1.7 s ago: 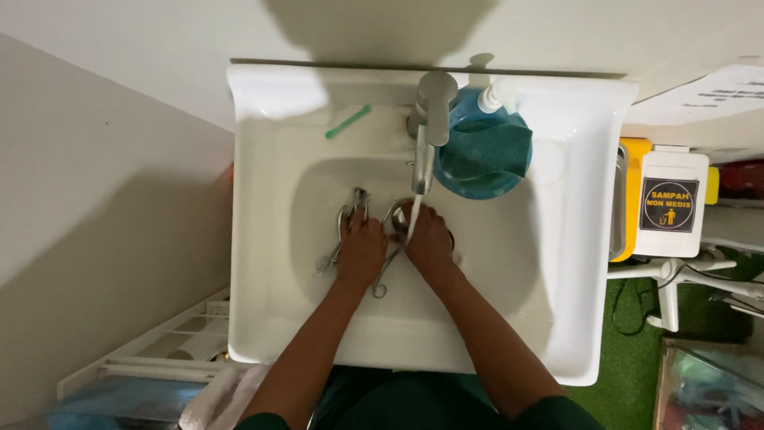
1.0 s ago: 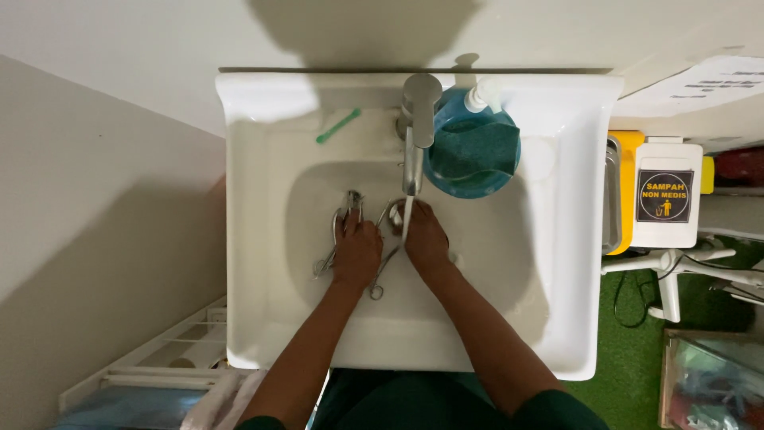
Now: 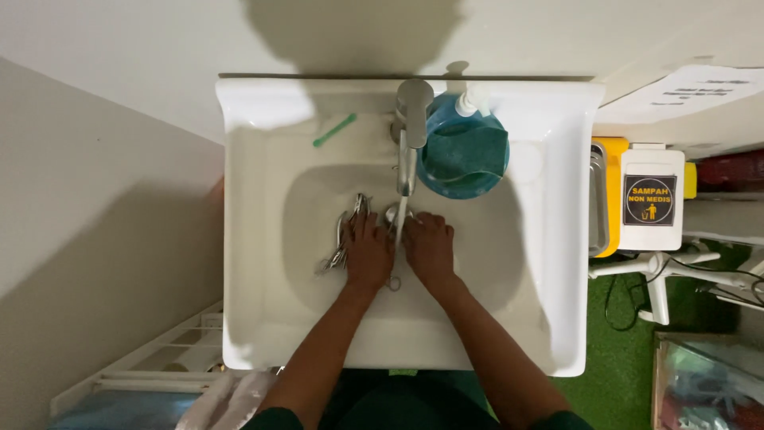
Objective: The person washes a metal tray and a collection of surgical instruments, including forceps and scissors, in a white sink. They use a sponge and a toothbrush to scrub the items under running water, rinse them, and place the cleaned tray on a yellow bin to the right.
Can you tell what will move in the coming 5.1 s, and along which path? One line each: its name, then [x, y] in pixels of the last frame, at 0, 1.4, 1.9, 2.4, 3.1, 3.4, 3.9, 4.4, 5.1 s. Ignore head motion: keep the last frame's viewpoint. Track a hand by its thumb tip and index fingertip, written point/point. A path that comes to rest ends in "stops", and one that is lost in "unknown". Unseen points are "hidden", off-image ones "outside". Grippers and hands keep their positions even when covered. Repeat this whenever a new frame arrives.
bunch of metal surgical instruments: [356, 225] [381, 209] [387, 215] [382, 229] [384, 219] stops
small round steel cup: hidden [402, 270] [410, 267] [410, 267] [401, 256] [356, 245] [348, 233] stops
left hand: [391, 240]/[382, 229] [384, 218]/[377, 209] [392, 235]/[380, 213] [362, 224]/[371, 218] [395, 261]/[392, 257] [347, 238]/[346, 236] [392, 226]/[391, 232] [383, 205]/[390, 203] [390, 216]/[400, 221]
right hand: [408, 236]/[409, 223] [396, 242]/[403, 208] [477, 270]/[461, 246] [401, 211]/[391, 221] [466, 294]/[466, 270] [434, 261]/[433, 242] [408, 230]/[402, 232] [421, 255]/[416, 239] [405, 200]/[393, 205]

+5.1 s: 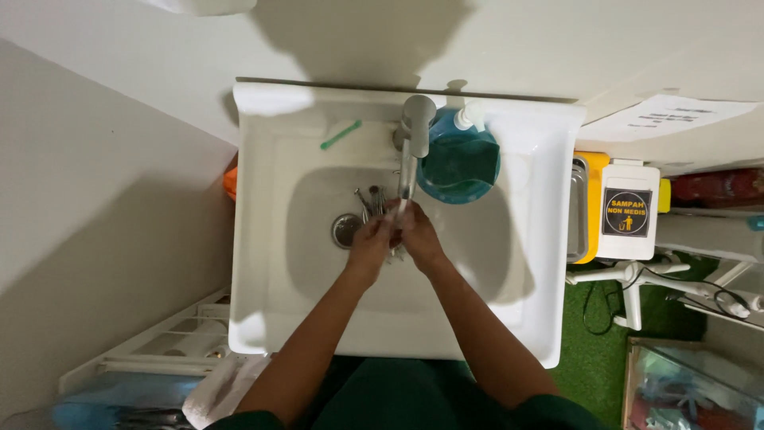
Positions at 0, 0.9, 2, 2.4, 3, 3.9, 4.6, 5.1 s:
bunch of metal surgical instruments: [376, 209] [376, 209] [376, 209] [379, 213] [372, 237] [381, 226] stops
small round steel cup: [346, 229] [346, 229] [358, 247] [341, 245] [335, 239] [383, 223] [384, 235] [391, 231]
left hand: [388, 216]/[398, 221] [396, 208]/[395, 207] [361, 243]/[345, 219] [346, 240]/[335, 223] [334, 237]/[340, 221] [378, 226]/[376, 207] [386, 227]/[390, 225] [381, 218]/[383, 222]
right hand: [404, 202]/[391, 206] [408, 219]/[403, 208] [420, 236]/[423, 222] [366, 238]/[393, 214] [384, 239]/[381, 231] [409, 215]/[398, 215] [401, 236]/[403, 219] [417, 237]/[421, 228]

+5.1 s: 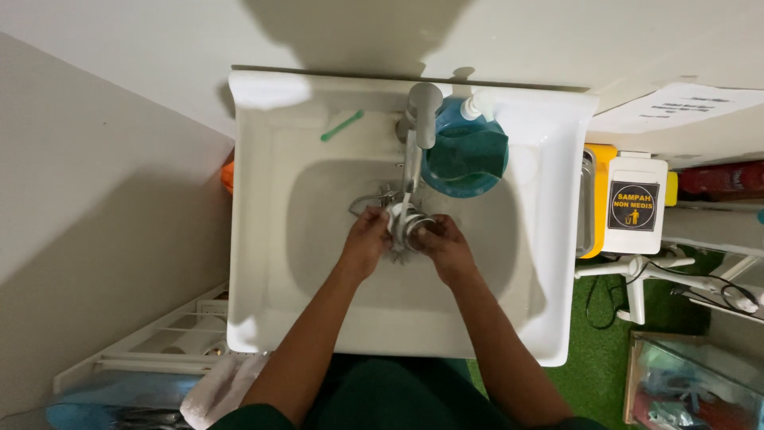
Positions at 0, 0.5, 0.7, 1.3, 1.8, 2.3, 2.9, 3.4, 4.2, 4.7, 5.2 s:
small round steel cup: [395, 222] [389, 218] [379, 208] [394, 226] [399, 220] [392, 216] [365, 214] [359, 215] [373, 224] [374, 223] [386, 225]
small round steel cup: [418, 231] [419, 241] [403, 236] [414, 223] [412, 219] [404, 221] [405, 225] [399, 223] [390, 224] [391, 223] [417, 223]
left hand: [384, 210]/[386, 213] [394, 221]/[386, 214] [374, 213]/[365, 199] [384, 223]/[390, 210] [417, 234]/[389, 201] [409, 245]/[406, 225] [364, 216]/[350, 210] [357, 220]/[353, 210] [377, 234]/[380, 235] [380, 228]/[382, 228] [396, 231]/[397, 223]
right hand: [422, 228]/[426, 219] [421, 233]/[420, 215] [405, 231]/[404, 207] [422, 213]/[422, 208] [426, 208]/[412, 201] [419, 197]/[393, 199] [411, 212]/[402, 202] [403, 210]/[406, 205] [400, 217]/[400, 213] [407, 219]/[408, 208] [427, 219]/[433, 209]

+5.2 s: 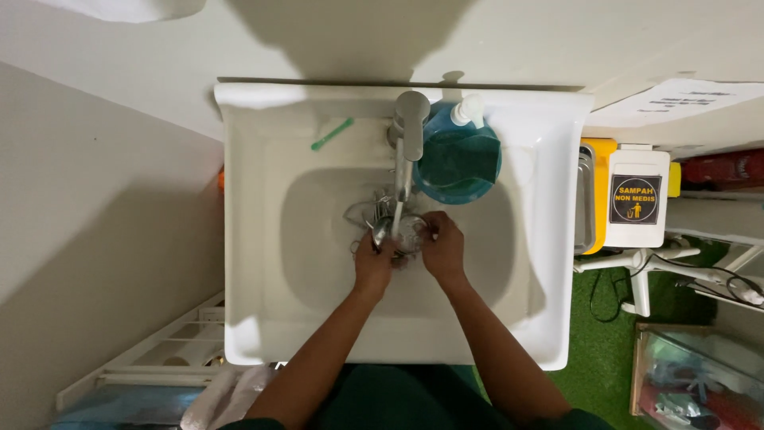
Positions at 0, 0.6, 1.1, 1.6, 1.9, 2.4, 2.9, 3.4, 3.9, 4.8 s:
small round steel cup: [381, 233] [375, 234] [384, 232] [384, 228] [411, 234] [379, 229] [368, 232] [340, 214] [341, 211] [372, 219]
small round steel cup: [412, 231] [408, 235] [420, 233] [407, 238] [421, 235] [405, 231] [390, 235] [438, 218] stops
left hand: [390, 239]/[391, 231] [388, 239]/[383, 235] [397, 238]/[389, 228] [384, 241]/[377, 227] [405, 247]/[405, 224] [394, 242]/[382, 218] [376, 244]/[366, 220] [361, 223]/[326, 203] [372, 237]/[371, 206] [370, 239]/[366, 226]
right hand: [422, 226]/[427, 216] [421, 218]/[423, 219] [441, 226]/[439, 218] [426, 236]/[414, 210] [434, 229]/[428, 208] [419, 229]/[411, 202] [404, 233]/[402, 214] [442, 222]/[449, 201] [411, 237]/[411, 207] [448, 214]/[446, 199]

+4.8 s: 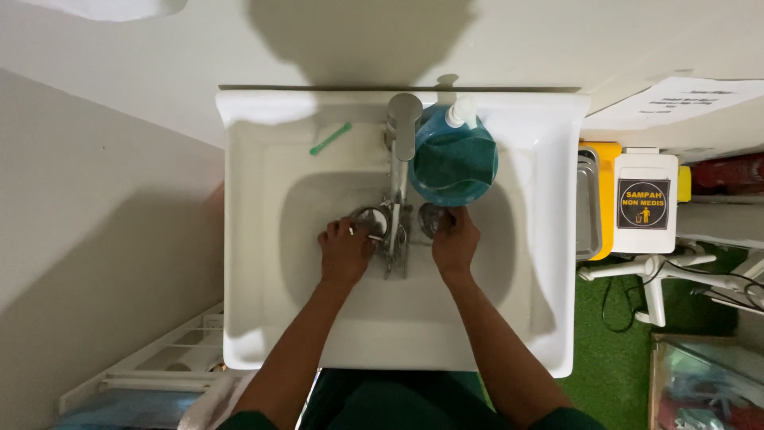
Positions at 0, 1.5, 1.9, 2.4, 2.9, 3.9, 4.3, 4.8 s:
small round steel cup: [371, 222] [376, 225] [379, 235] [389, 227] [389, 225] [395, 235] [294, 175] [290, 163]
left hand: [369, 243]/[365, 229] [364, 229]/[355, 211] [365, 238]/[358, 230] [402, 237]/[394, 204] [398, 241]/[386, 204] [390, 228]/[399, 224] [287, 185]/[286, 185] [318, 201]/[325, 200]
right hand: [446, 217]/[444, 202] [383, 227]/[393, 204] [381, 232]/[396, 220] [412, 207]/[389, 207] [403, 201]/[385, 197] [395, 226]/[399, 208] [392, 234]/[391, 228] [395, 220]/[386, 235]

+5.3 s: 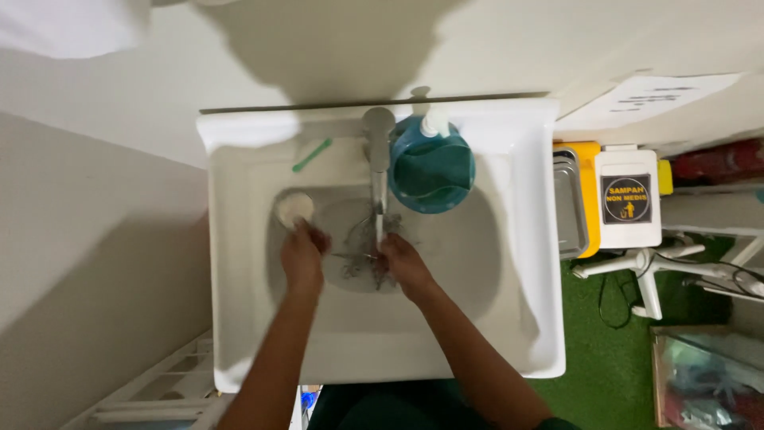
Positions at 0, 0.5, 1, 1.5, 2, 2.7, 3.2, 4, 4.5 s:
small round steel cup: [295, 210] [488, 212] [496, 176] stops
left hand: [301, 220]/[319, 232] [373, 242]/[385, 248] [354, 237]/[369, 234] [384, 234]/[402, 227] [396, 243]/[403, 213] [366, 230]/[374, 237] [391, 236]/[396, 214] [395, 234]/[408, 228] [360, 258]/[353, 236]
right hand: [383, 238]/[376, 250] [499, 217]/[502, 219] [398, 240]/[382, 240] [427, 234]/[407, 226] [499, 217]/[478, 202] [384, 227]/[379, 228] [443, 212]/[416, 200] [436, 236]/[412, 224] [443, 246]/[440, 232]

